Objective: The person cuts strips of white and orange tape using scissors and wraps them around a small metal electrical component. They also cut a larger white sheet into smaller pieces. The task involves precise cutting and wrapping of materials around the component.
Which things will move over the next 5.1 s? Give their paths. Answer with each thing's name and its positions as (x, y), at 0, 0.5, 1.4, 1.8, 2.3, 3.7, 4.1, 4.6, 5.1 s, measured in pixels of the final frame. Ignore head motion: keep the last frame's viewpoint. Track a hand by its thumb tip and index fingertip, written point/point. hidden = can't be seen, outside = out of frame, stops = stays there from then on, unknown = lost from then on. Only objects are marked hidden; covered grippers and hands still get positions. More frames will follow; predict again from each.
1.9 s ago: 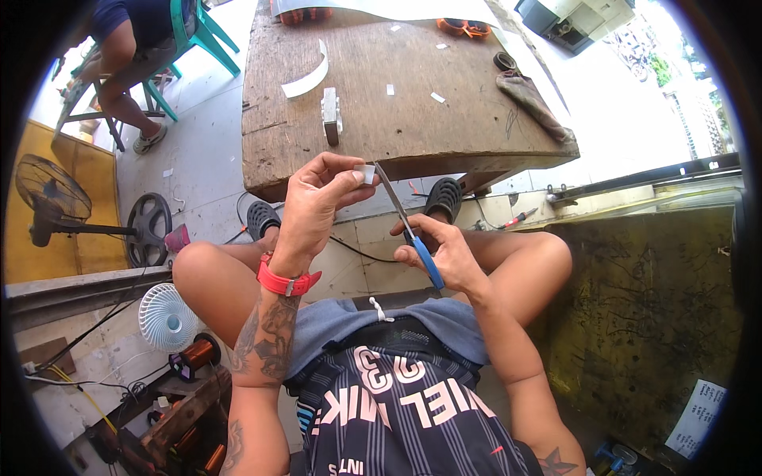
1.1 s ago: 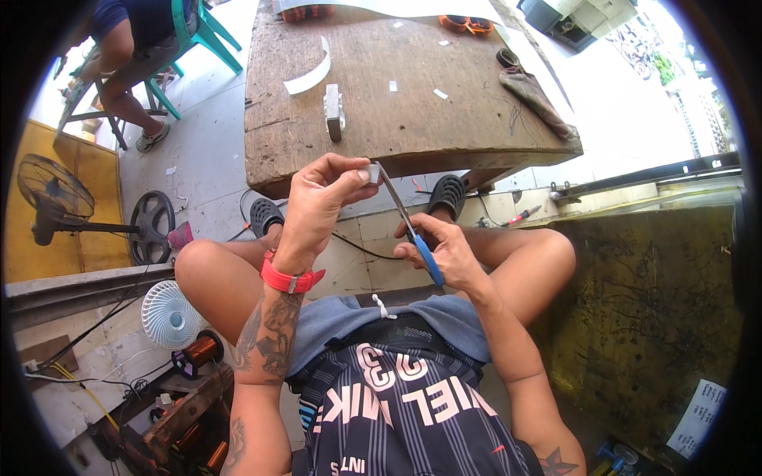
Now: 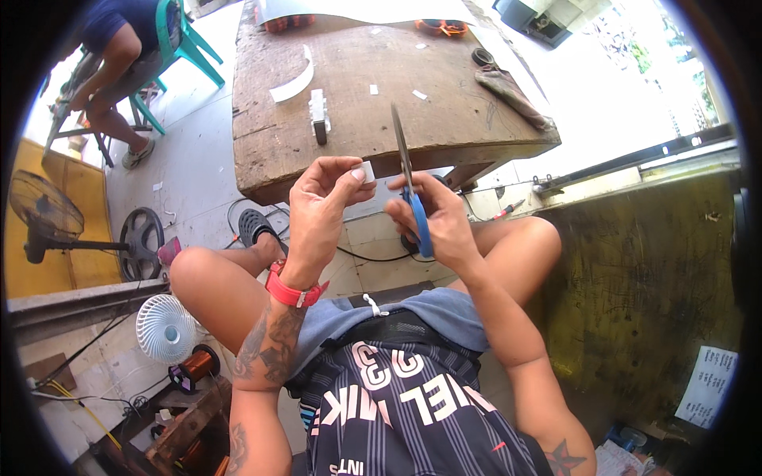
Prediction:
blue-handled scissors: (411, 190) (421, 230) (420, 164) (406, 208) (416, 231) (412, 224) (416, 231) (457, 122) (462, 113)
left hand: (357, 172)/(358, 163) (364, 179)/(366, 171) (376, 179)/(363, 159) (345, 169)/(347, 163) (353, 172)/(355, 169) (347, 173)/(349, 168) (355, 179)/(357, 177) stops
right hand: (384, 209)/(392, 190) (402, 258)/(409, 235) (386, 174)/(394, 154) (381, 229)/(389, 206) (394, 259)/(405, 234) (388, 248)/(395, 223) (396, 259)/(405, 236) (453, 138)/(469, 119) (377, 187)/(373, 164)

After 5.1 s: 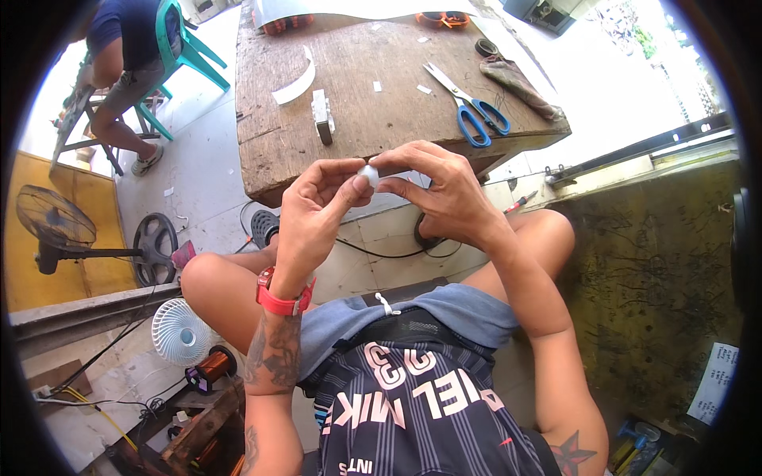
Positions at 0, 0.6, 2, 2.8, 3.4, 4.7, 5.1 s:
small folded white insulation piece: (369, 175) (370, 183) (269, 120) hidden hidden hidden hidden
left hand: (362, 179)/(359, 165) (362, 187)/(361, 176) (266, 130)/(257, 116) (280, 127)/(282, 117) (280, 135)/(279, 119) (282, 138)/(281, 126) (287, 153)/(281, 134)
right hand: (384, 186)/(378, 162) (384, 193)/(375, 173) (329, 163)/(337, 91) (314, 152)/(318, 101) (312, 154)/(319, 104) (328, 161)/(336, 121) (330, 165)/(339, 127)

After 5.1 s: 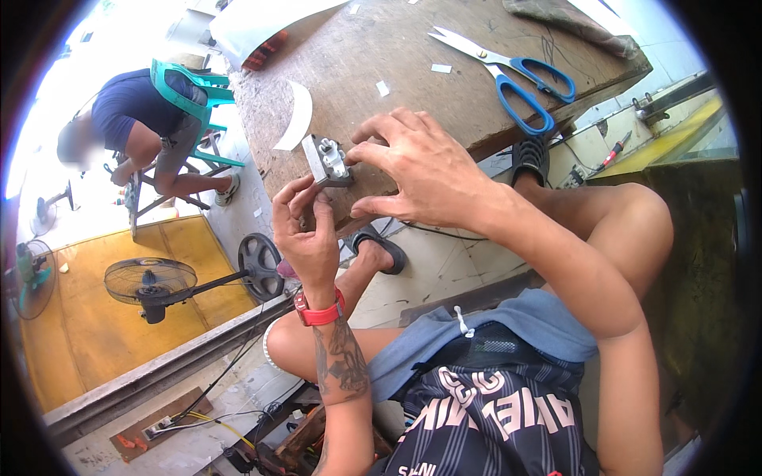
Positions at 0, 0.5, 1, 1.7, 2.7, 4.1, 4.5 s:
copper wire coil with orange tape: hidden hidden hidden hidden hidden (396, 32) outside
left hand: (320, 197)/(306, 181) (320, 198)/(307, 180) (316, 200)/(302, 179) (320, 199)/(304, 178) (314, 201)/(302, 181) (256, 178)/(258, 166) (266, 166)/(268, 157)
right hand: (362, 205)/(359, 155) (361, 210)/(360, 159) (356, 158)/(362, 142) (354, 166)/(356, 149) (357, 167)/(359, 153) (397, 9)/(403, 26) outside

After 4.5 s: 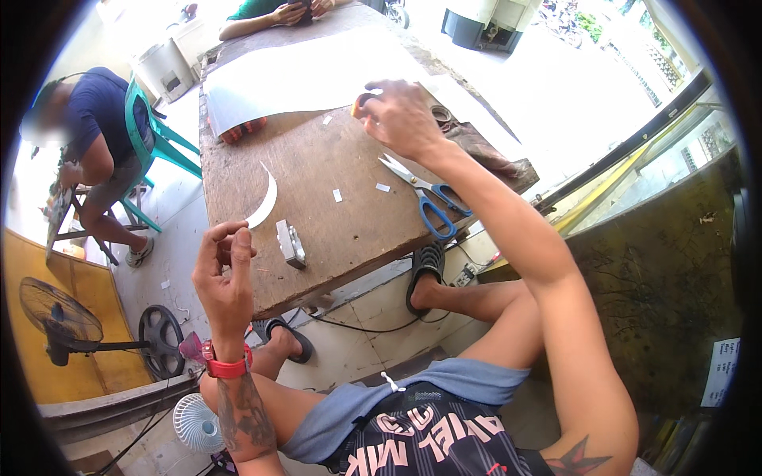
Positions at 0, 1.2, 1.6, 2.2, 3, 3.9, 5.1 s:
copper wire coil with orange tape: (410, 96) (436, 101) (345, 248) (341, 278) (337, 287) (336, 289) (328, 282)
left hand: (244, 234)/(244, 227) (260, 241)/(255, 228) (332, 279)/(331, 259) (338, 297)/(316, 276) (345, 302)/(324, 267) (336, 294)/(308, 265) (319, 286)/(307, 253)
right hand: (366, 123)/(368, 114) (445, 83)/(439, 93) (354, 259)/(352, 249) (356, 267)/(348, 278) (348, 296)/(348, 289) (349, 287)/(340, 283) (348, 296)/(345, 278)

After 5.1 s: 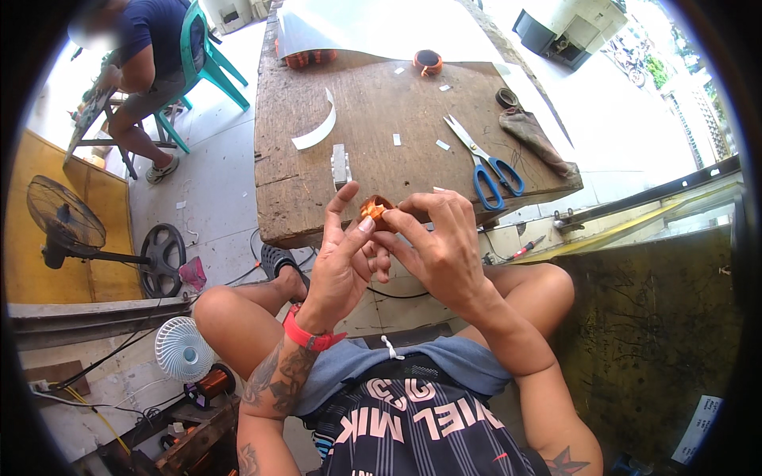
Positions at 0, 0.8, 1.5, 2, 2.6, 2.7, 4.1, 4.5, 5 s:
blue-handled scissors: (483, 159) (483, 159) (483, 159) (500, 167) (426, 293) (427, 290) (507, 154) stops
copper wire coil with orange tape: (376, 214) (373, 231) (376, 239) (379, 232) (377, 230) (377, 230) (370, 231) stops
orange tape scrap: hidden hidden hidden hidden hidden hidden (390, 225) (408, 209) (427, 197)
left hand: (360, 220)/(352, 187) (371, 235)/(356, 196) (366, 235)/(357, 207) (365, 232)/(357, 205) (371, 238)/(355, 203) (371, 239)/(355, 203) (355, 234)/(349, 209) (350, 233)/(345, 213) (342, 237)/(337, 217)
right hand: (387, 237)/(391, 217) (402, 242)/(403, 229) (432, 210)/(439, 184) (511, 193)/(511, 166) (417, 327)/(434, 288) (416, 324)/(434, 285) (434, 215)/(432, 181) (419, 214)/(414, 206) (429, 202)/(427, 196)

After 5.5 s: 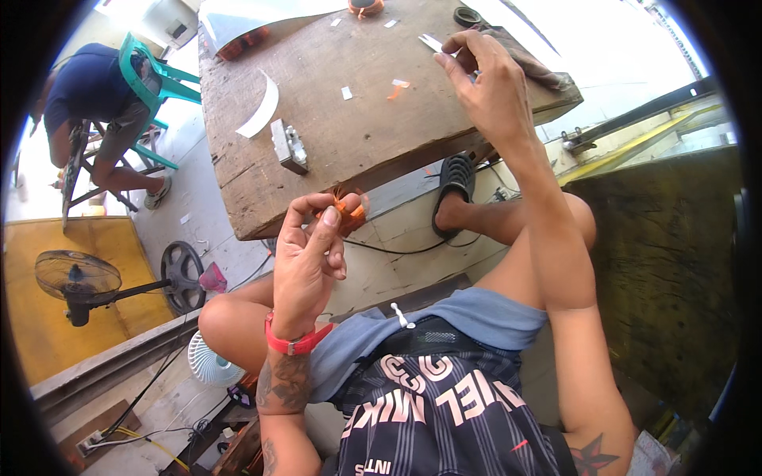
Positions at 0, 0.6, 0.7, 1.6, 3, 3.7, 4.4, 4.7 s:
blue-handled scissors: (458, 63) (458, 63) (458, 63) (489, 78) (395, 233) (400, 261) stops
copper wire coil with orange tape: (345, 212) (343, 214) (344, 214) (373, 231) (365, 200) (368, 201) (369, 204) (374, 206)
left hand: (324, 212)/(326, 199) (317, 218)/(328, 186) (317, 216)/(328, 185) (351, 216)/(351, 207) (338, 201)/(349, 186) (340, 205)/(352, 186) (341, 207)/(354, 183) (348, 209)/(360, 186)
right hand: (447, 61)/(448, 43) (402, 146)/(405, 133) (364, 130)/(363, 102) (512, 97)/(514, 60) (408, 265)/(419, 220) (410, 293)/(424, 247) (411, 294)/(422, 248) (410, 295)/(420, 252)

